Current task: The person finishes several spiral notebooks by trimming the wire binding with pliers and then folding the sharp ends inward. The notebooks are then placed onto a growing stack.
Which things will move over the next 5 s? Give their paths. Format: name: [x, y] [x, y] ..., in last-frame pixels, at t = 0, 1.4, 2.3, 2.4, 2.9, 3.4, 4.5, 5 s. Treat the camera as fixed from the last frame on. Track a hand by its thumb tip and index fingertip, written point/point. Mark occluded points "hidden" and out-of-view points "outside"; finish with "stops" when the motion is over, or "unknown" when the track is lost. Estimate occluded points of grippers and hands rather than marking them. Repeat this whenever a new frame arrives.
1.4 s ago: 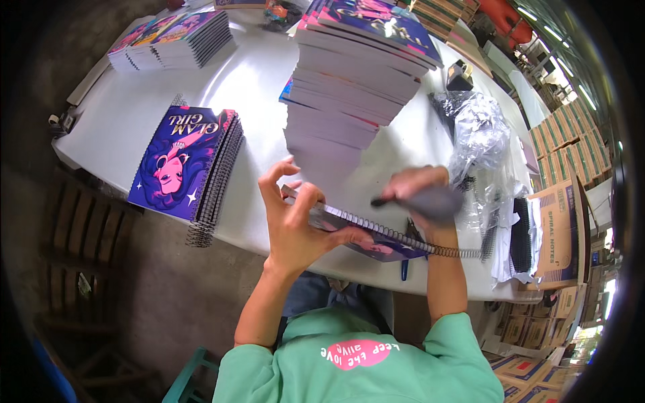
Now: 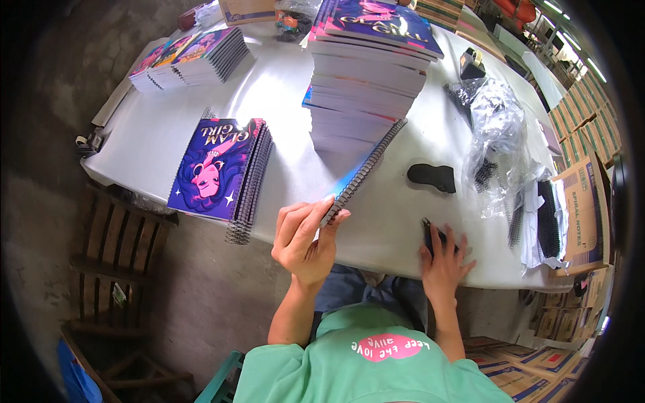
purple Glam Girl notebook: [363, 173] [264, 164] [219, 167] [217, 165] stops
purple Glam Girl notebook: [383, 22] [383, 22] [383, 22] [383, 22] [400, 28] [428, 11] [361, 210] [355, 216]
left hand: [342, 209]/[329, 196] [166, 229]/[156, 213] [154, 215]/[171, 181] [159, 202]/[170, 182] [255, 97]/[216, 65] [371, 26]/[354, 16] [390, 211]/[395, 190] [397, 227]/[393, 205]
right hand: [427, 251]/[445, 228] [344, 173]/[368, 106] [255, 118]/[252, 114] [250, 115]/[246, 112] [434, 17]/[438, 28] [446, 15]/[459, 4] [481, 236]/[491, 194] [443, 222]/[437, 206]

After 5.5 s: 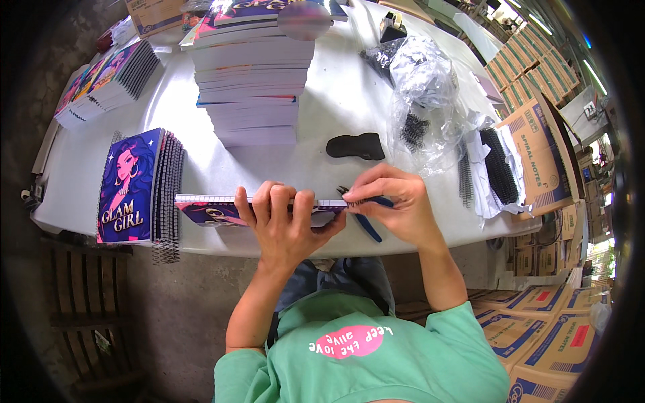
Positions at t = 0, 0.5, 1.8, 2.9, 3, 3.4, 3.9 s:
purple Glam Girl notebook: [262, 211] [271, 209] [265, 208] [307, 211] [310, 207] [307, 203] [264, 176]
black rubber pad: [355, 146] [355, 146] [317, 181] [305, 158] [266, 182] [314, 123] [348, 143]
black spiral wire coil: [361, 205] [368, 203] [361, 218] [321, 199] [323, 202] [310, 190] [257, 171]
left hand: [341, 207]/[305, 203] [322, 214]/[284, 200] [326, 217]/[279, 193] [293, 202]/[229, 178] [291, 202]/[227, 177] [256, 183]/[239, 186] [242, 213]/[217, 213]
right hand: [354, 208]/[347, 195] [364, 208]/[344, 182] [334, 175]/[309, 165] [295, 169]/[266, 158] [285, 177]/[256, 175] [337, 138]/[324, 111] [346, 228]/[352, 197]

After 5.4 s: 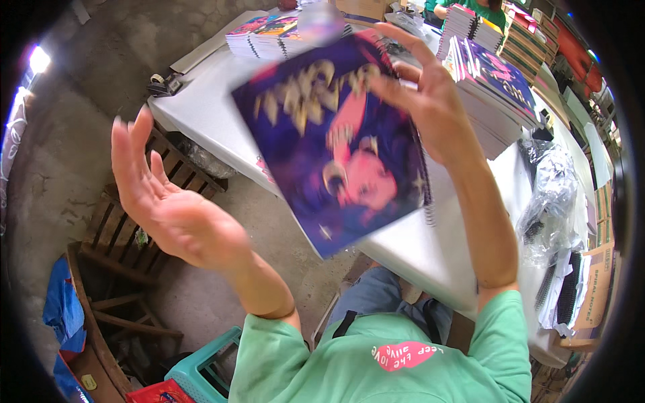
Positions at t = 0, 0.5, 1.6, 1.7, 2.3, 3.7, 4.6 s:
purple Glam Girl notebook: [335, 141] [314, 149] [315, 139] stops
purple Glam Girl notebook: [499, 79] [499, 79] [501, 77] [503, 77] [492, 214] [445, 228] [443, 231]
black spiral wire coil: [408, 131] [350, 174] hidden hidden hidden hidden hidden
left hand: [145, 210]/[121, 130] [251, 159]/[263, 149] [479, 112]/[473, 76] [480, 111]/[474, 75] [486, 195]/[496, 179] [471, 245]/[477, 222] [467, 250]/[469, 238]
right hand: [370, 81]/[379, 30] [352, 109]/[360, 102] [512, 90]/[522, 93] [516, 92]/[528, 91] [575, 250]/[575, 247] [496, 275]/[501, 248] [501, 267]/[499, 248]

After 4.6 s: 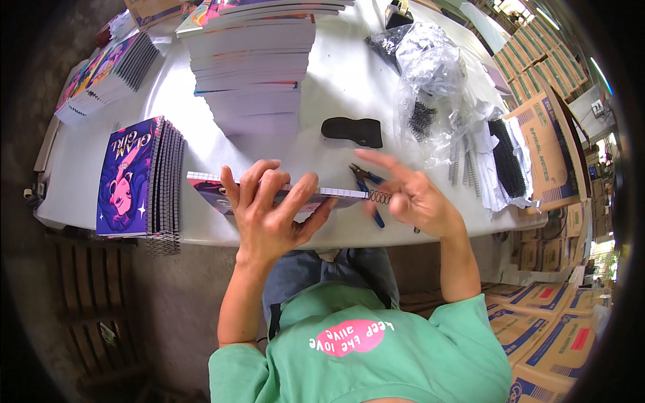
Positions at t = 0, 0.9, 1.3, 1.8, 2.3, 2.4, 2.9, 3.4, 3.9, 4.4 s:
purple Glam Girl notebook: [277, 196] [274, 200] [265, 197] [295, 196] [336, 202] [344, 200] [334, 200] [332, 192] [290, 167] [288, 160]
black rubber pad: [352, 131] [364, 181] [341, 179] [361, 148] [352, 180] [362, 144] [335, 175] [352, 95] [366, 105] [366, 105]
blue-handled pliers: [369, 189] [369, 189] [369, 189] [369, 189] [369, 189] [369, 189] [369, 189] [369, 189] [366, 191] [299, 240]
black spiral wire coil: [383, 198] [386, 204] [369, 206] [355, 190] [379, 195] [375, 194] [351, 199] [334, 178] [270, 159] [274, 156]
left hand: [323, 198]/[312, 187] [339, 208]/[298, 202] [334, 208]/[299, 195] [303, 200]/[247, 170] [342, 201]/[289, 182] [342, 199]/[286, 181] [320, 196]/[243, 161] [280, 172]/[253, 171] [243, 205]/[225, 191] [253, 209]/[234, 187]
right hand: [379, 197]/[365, 176] [367, 171]/[357, 172] [359, 173]/[344, 169] [323, 157]/[314, 162] [342, 157]/[334, 152] [340, 157]/[332, 152] [310, 166]/[292, 156] [366, 123]/[361, 95] [365, 213]/[373, 182] [297, 266]/[281, 225]

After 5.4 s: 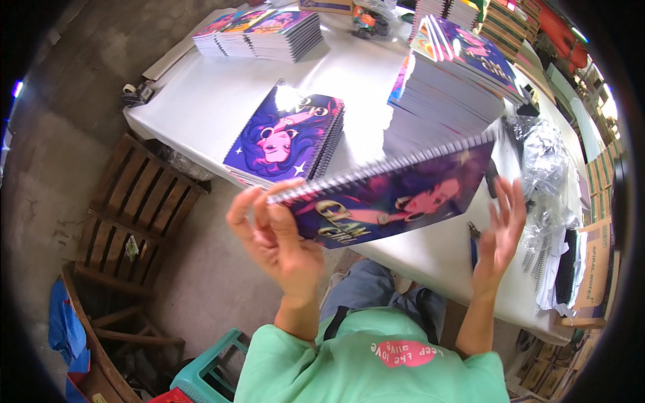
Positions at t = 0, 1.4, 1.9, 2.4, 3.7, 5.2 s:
purple Glam Girl notebook: [388, 199] [280, 132] stops
purple Glam Girl notebook: [476, 52] [477, 55] [504, 129] [438, 220] stops
black rubber pad: [492, 179] [492, 179] [492, 179] [492, 179] [492, 179] [479, 249]
left hand: [268, 206]/[251, 181] [285, 171]/[252, 133] [458, 113]/[447, 83] [448, 229]/[451, 219] [463, 246]/[459, 230] [467, 253]/[450, 221]
right hand: [475, 219]/[496, 180] [502, 64]/[506, 76] [529, 220]/[540, 203] [540, 228]/[550, 216] [485, 270]/[489, 241] [491, 235]/[485, 223]

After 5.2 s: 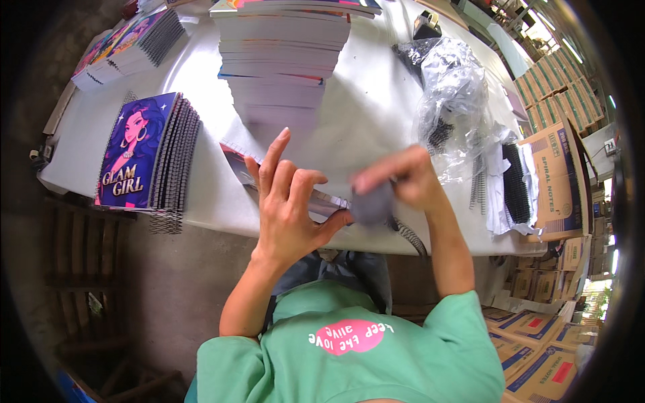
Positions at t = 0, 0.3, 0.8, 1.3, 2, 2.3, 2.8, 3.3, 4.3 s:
purple Glam Girl notebook: [292, 189] [308, 193] [320, 194] [325, 191] [288, 157] [288, 149] [287, 148] [184, 175] [147, 146]
black rubber pad: [373, 204] [381, 158] [359, 193] [303, 136] [382, 132] stops
blue-handled pliers: [385, 193] [385, 193] [385, 193] [385, 193] [384, 191] [344, 229] [294, 251] [379, 214] [379, 214]
black spiral wire coil: [401, 230] [376, 204] [381, 204] [345, 185] [290, 140] [286, 138] [293, 139] [167, 130] [190, 147]
left hand: [359, 211]/[320, 182] [332, 201]/[287, 162] [334, 195]/[281, 165] [319, 190]/[248, 151] [250, 177]/[238, 164] [266, 189]/[245, 177] [260, 194]/[249, 185] [98, 249]/[94, 232] [97, 197]/[105, 181]
right hand: [389, 180]/[373, 170] [370, 169]/[350, 157] [353, 162]/[327, 149] [321, 152]/[297, 135] [387, 201]/[396, 172] [334, 240]/[332, 207] [310, 250]/[286, 220] [305, 175]/[333, 100] [177, 79]/[178, 88]

